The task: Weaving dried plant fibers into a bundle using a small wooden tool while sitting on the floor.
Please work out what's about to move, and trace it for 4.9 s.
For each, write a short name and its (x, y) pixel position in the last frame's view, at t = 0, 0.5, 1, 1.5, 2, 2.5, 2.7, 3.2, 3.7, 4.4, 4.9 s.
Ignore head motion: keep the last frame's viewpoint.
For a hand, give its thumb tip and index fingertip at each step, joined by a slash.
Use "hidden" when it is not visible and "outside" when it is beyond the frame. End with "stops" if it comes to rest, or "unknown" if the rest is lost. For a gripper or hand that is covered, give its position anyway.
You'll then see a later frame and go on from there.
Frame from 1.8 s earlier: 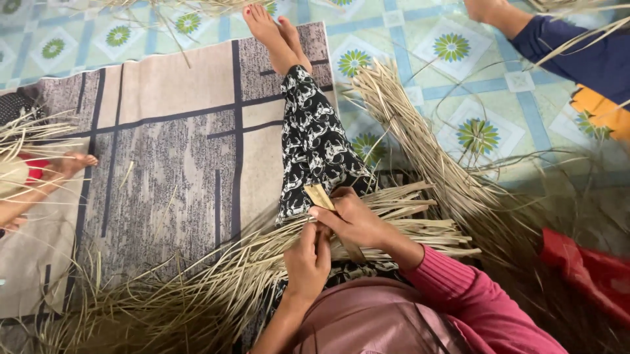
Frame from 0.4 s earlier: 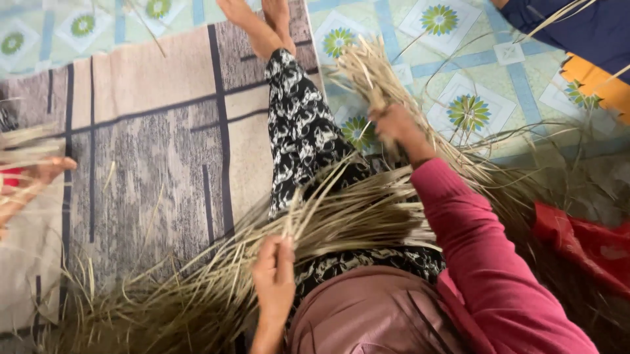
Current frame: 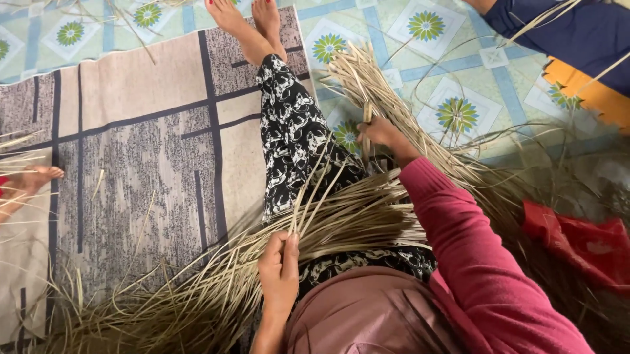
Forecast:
small flat wooden tool: (367, 128) (441, 129) (313, 221) (308, 224) (350, 135) (398, 80) (387, 111) (314, 235) (338, 170) (442, 118) (321, 261)
small bunch of dried fiber strips: (303, 208) (302, 207) (311, 232) (310, 240) (326, 215) (327, 209) (298, 204) (299, 238) (318, 213) (242, 254) (278, 246)
left hand: (295, 239)/(298, 244) (299, 232)/(302, 236) (314, 246)/(315, 245) (310, 252)/(309, 245) (310, 259)/(314, 264) (302, 257)/(307, 263) (290, 233)/(298, 238) (298, 236)/(307, 231) (315, 245)/(320, 246) (238, 285)/(242, 290) (276, 248)/(282, 244)
right hand: (360, 128)/(358, 133) (433, 120)/(426, 138) (307, 232)/(294, 225) (300, 234)/(313, 233) (340, 123)/(338, 107) (396, 69)/(401, 94) (384, 92)/(368, 111) (291, 228)/(308, 228) (323, 158)/(332, 174) (455, 99)/(437, 117) (296, 270)/(275, 239)

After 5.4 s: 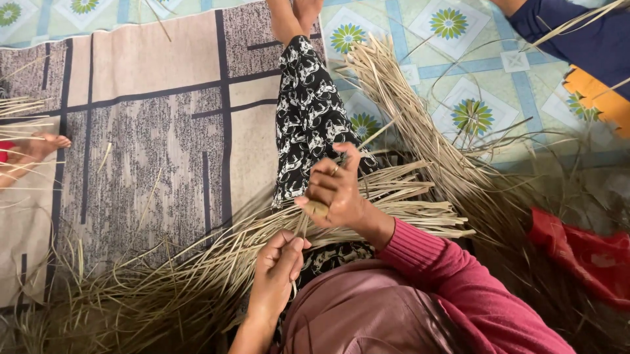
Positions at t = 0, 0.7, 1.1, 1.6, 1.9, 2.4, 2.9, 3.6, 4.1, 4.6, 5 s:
small flat wooden tool: (317, 208) (421, 99) (433, 117) (318, 229) (370, 149) (408, 112) (313, 236) (347, 182) (280, 227) (342, 162) (353, 149)
small bunch of dried fiber strips: (302, 226) (314, 224) (264, 220) (304, 238) (313, 221) (287, 228) (300, 233) (293, 219) (288, 245) (288, 226) (258, 216)
left hand: (298, 243)/(308, 249) (292, 269)/(290, 282) (255, 250)/(261, 251) (296, 248)/(305, 249) (291, 264)/(295, 264) (259, 267)/(261, 268) (293, 234)/(300, 238) (280, 246)/(282, 246) (281, 259)/(280, 259) (249, 273)/(256, 272) (246, 239)/(251, 242)
right hand: (300, 190)/(315, 203) (408, 92)/(397, 114) (434, 97)/(418, 114) (295, 211)/(307, 219) (351, 142)/(379, 121) (395, 106)/(387, 124) (289, 216)/(300, 223) (327, 183)/(325, 156) (268, 226)/(283, 234) (326, 151)/(334, 173) (329, 148)/(318, 141)

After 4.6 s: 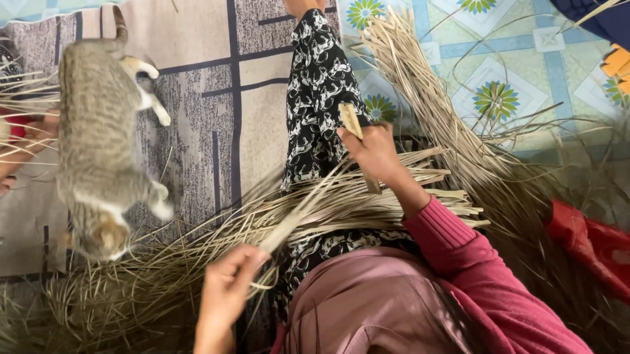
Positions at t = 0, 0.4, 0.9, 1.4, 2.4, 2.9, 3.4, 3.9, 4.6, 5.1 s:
small flat wooden tool: (358, 145) (371, 132) (318, 175) (317, 162) (332, 181) (281, 218) (287, 183) (355, 147) (319, 174) (330, 168)
small bunch of dried fiber strips: (300, 211) (270, 201) (302, 207) (300, 214) (288, 213) (287, 245) (293, 233) (293, 209) (267, 224) (282, 220)
left hand: (261, 257)/(268, 257) (258, 224)/(263, 226) (291, 225)/(298, 226) (288, 247)/(291, 248) (281, 240)/(282, 237) (286, 256)/(283, 259) (282, 260)/(283, 257) (256, 240)/(262, 248) (335, 201)/(344, 196) (335, 205)/(341, 217)
right hand: (342, 132)/(349, 156) (345, 131)/(333, 123) (304, 180)/(313, 190) (309, 160)/(320, 167) (312, 206)/(293, 207) (274, 230)/(291, 241) (284, 184)/(270, 171) (340, 135)/(356, 159) (316, 180)/(337, 178) (317, 170)/(332, 175)

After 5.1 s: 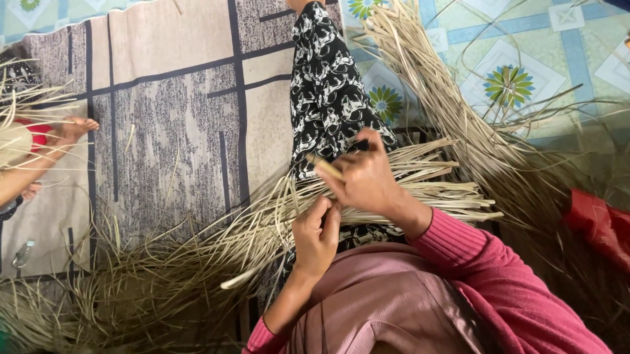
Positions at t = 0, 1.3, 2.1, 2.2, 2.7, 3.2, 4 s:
small flat wooden tool: (327, 168) (361, 233) (357, 232) (386, 158) (360, 229) (374, 188) (393, 130)
small bunch of dried fiber strips: (281, 221) (297, 226) (298, 227) (317, 203) (289, 231) (264, 237) (321, 194)
left hand: (335, 205)/(341, 216) (337, 218)/(342, 221) (337, 220)/(335, 227) (329, 222)/(338, 225) (336, 225)/(341, 228) (327, 216)/(329, 218) (303, 214)/(307, 213)
right hand: (312, 171)/(329, 175) (333, 218)/(344, 210) (328, 223)/(337, 208) (387, 138)/(405, 143) (333, 217)/(338, 207) (331, 222)/(325, 203) (369, 132)/(374, 136)

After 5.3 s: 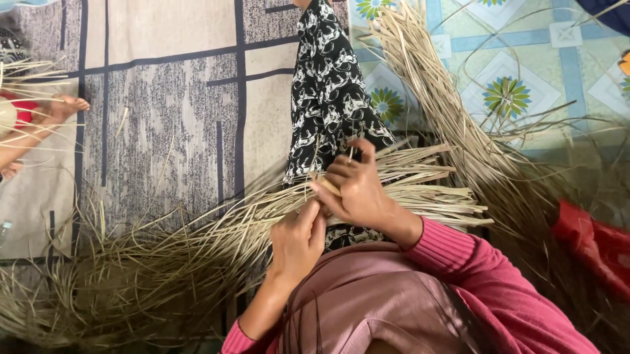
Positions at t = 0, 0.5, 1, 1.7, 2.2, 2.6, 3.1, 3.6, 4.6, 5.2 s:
small flat wooden tool: (329, 187) (409, 134) (338, 197) (447, 75) (380, 155) (441, 128) (407, 150) (411, 146) (404, 159) (331, 195)
small bunch of dried fiber strips: (317, 199) (294, 197) (321, 203) (306, 147) (338, 184) (277, 144) (376, 150) (372, 153) (305, 189) (157, 247)
left hand: (320, 210)/(324, 210) (304, 209)/(305, 211) (333, 225)/(336, 213) (220, 197)/(221, 193) (320, 201)/(317, 207) (257, 174)/(260, 173) (246, 190)/(219, 164) (315, 212)/(299, 194) (295, 219)/(296, 211) (66, 236)/(60, 226)
right hand: (315, 183)/(326, 188) (389, 116)/(380, 137) (307, 189)/(316, 199) (445, 88)/(448, 108) (358, 146)/(361, 159) (430, 109)/(416, 119) (417, 117)/(401, 132) (423, 112)/(406, 122) (400, 126)/(374, 128) (316, 184)/(298, 180)

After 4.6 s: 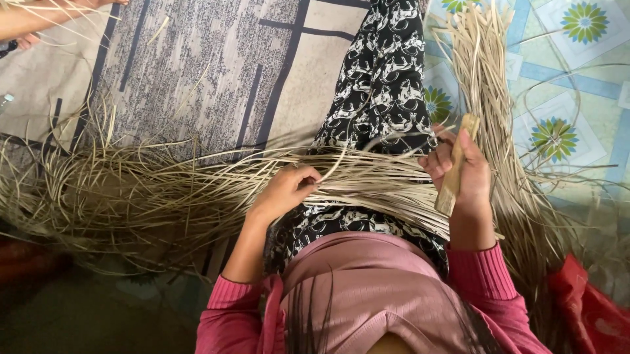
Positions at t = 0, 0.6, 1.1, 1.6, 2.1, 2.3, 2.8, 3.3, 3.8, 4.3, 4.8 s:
small flat wooden tool: (457, 164) (376, 176) (391, 171) (472, 166) (399, 171) (400, 166) (379, 178) (427, 80) (564, 67) (399, 140) (524, 152)
small bunch of dried fiber strips: (340, 162) (189, 172) (269, 151) (277, 163) (357, 155) (332, 136) (360, 155) (378, 161) (311, 118) (265, 125) (323, 152)
left hand: (315, 188)/(319, 181) (96, 125)/(95, 111) (188, 108)/(201, 102) (112, 161)/(124, 163) (368, 181)/(383, 179) (357, 147)/(379, 155) (369, 207)/(360, 213) (349, 209)/(351, 215) (107, 183)/(84, 187) (325, 129)/(318, 126) (172, 135)/(171, 137)
right hand: (468, 129)/(436, 123) (365, 160)/(345, 150) (384, 186)/(385, 192) (459, 182)/(450, 178) (381, 178)/(385, 193) (383, 174)/(369, 158) (361, 186)/(370, 182) (412, 76)/(412, 97) (550, 62)/(538, 82) (387, 128)/(369, 126) (485, 166)/(483, 160)

